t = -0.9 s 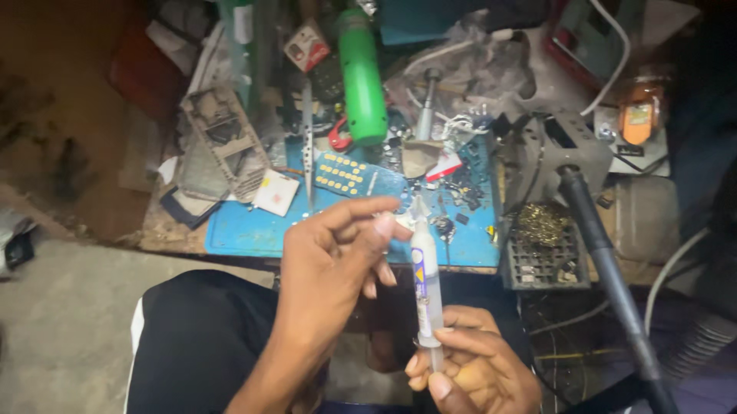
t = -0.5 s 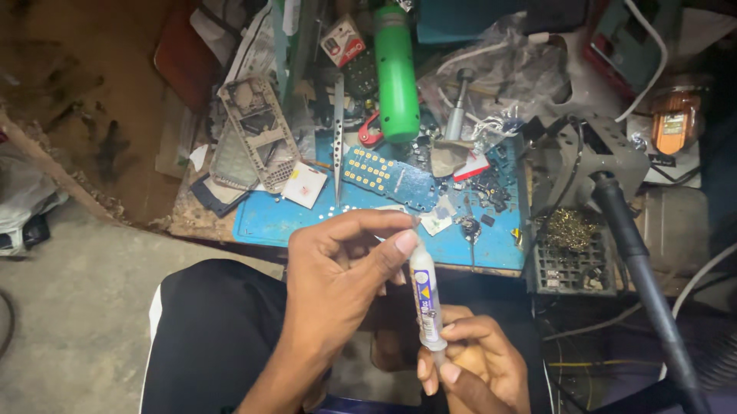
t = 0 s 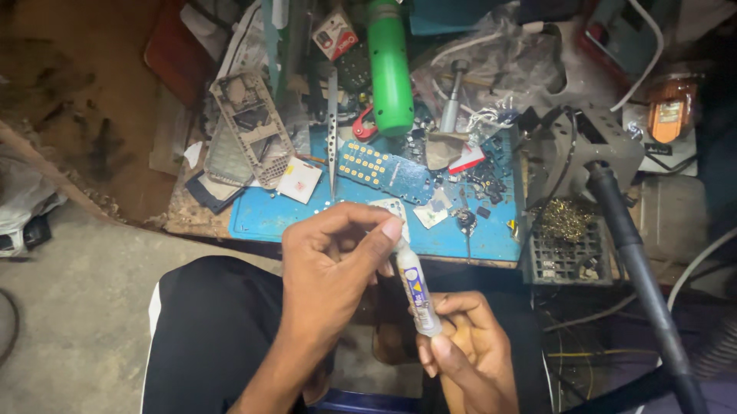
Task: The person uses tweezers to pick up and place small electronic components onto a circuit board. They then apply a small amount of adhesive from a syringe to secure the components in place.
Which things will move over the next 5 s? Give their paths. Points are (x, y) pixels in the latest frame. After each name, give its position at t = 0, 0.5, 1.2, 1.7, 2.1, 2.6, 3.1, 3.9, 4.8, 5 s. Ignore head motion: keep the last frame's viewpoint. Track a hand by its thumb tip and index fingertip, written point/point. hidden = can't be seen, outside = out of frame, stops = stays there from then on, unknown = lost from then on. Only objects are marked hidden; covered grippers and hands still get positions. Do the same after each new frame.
white syringe with purple label: (416, 290) (423, 305) (423, 310) (426, 317) (426, 315) (424, 315) (415, 303) (457, 253) (442, 269) (440, 272)
left hand: (396, 229)/(398, 223) (391, 276)/(387, 265) (376, 280)/(383, 272) (385, 285)/(377, 281) (336, 264)/(337, 260) (376, 262)/(375, 223) (364, 252)/(382, 253) (371, 250)/(371, 229) (375, 254)/(370, 221) (375, 255)/(370, 222)
right hand: (441, 341)/(440, 308) (454, 323)/(437, 301) (451, 324)/(435, 304) (455, 326)/(435, 307) (456, 327)/(437, 308) (454, 326)/(435, 309) (502, 379)/(463, 321) (614, 318)/(472, 282) (550, 337)/(440, 304) (549, 338)/(438, 312)

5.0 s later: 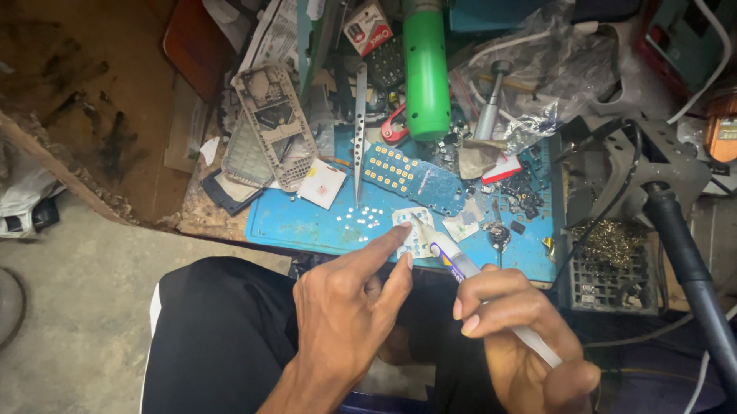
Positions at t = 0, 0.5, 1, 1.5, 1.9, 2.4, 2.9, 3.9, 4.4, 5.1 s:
white syringe with purple label: (479, 285) (476, 290) (471, 293) (467, 292) (493, 293) (474, 290) (468, 292) (463, 289) (457, 288) (454, 287)
left hand: (407, 262)/(402, 226) (409, 261)/(404, 224) (407, 262)/(402, 226) (407, 261)/(402, 226) (408, 263)/(403, 227) (407, 261)/(402, 227) (405, 261)/(402, 229) (405, 260)/(398, 240) stops
right hand: (609, 372)/(474, 327) (593, 377)/(467, 345) (571, 384)/(461, 348) (562, 386)/(460, 352) (589, 391)/(487, 350) (587, 384)/(464, 345) (586, 382)/(462, 346) (581, 368)/(458, 341) (577, 375)/(455, 343) (563, 381)/(449, 341)

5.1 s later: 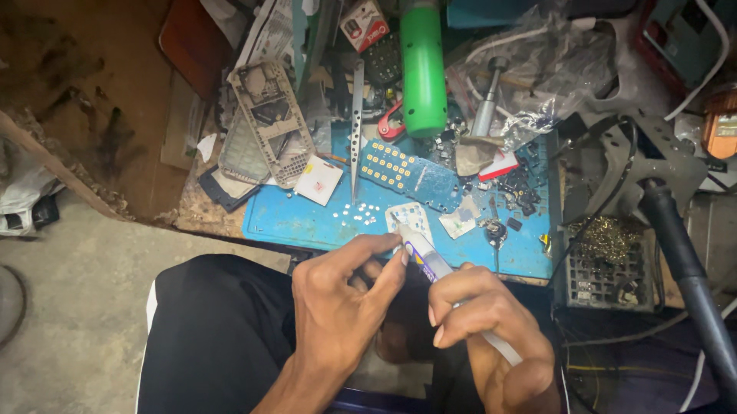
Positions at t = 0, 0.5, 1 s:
white syringe with purple label: (449, 283) (484, 279) (471, 278)
right hand: (555, 376)/(443, 337) (607, 372)/(481, 333) (571, 370)/(471, 339)

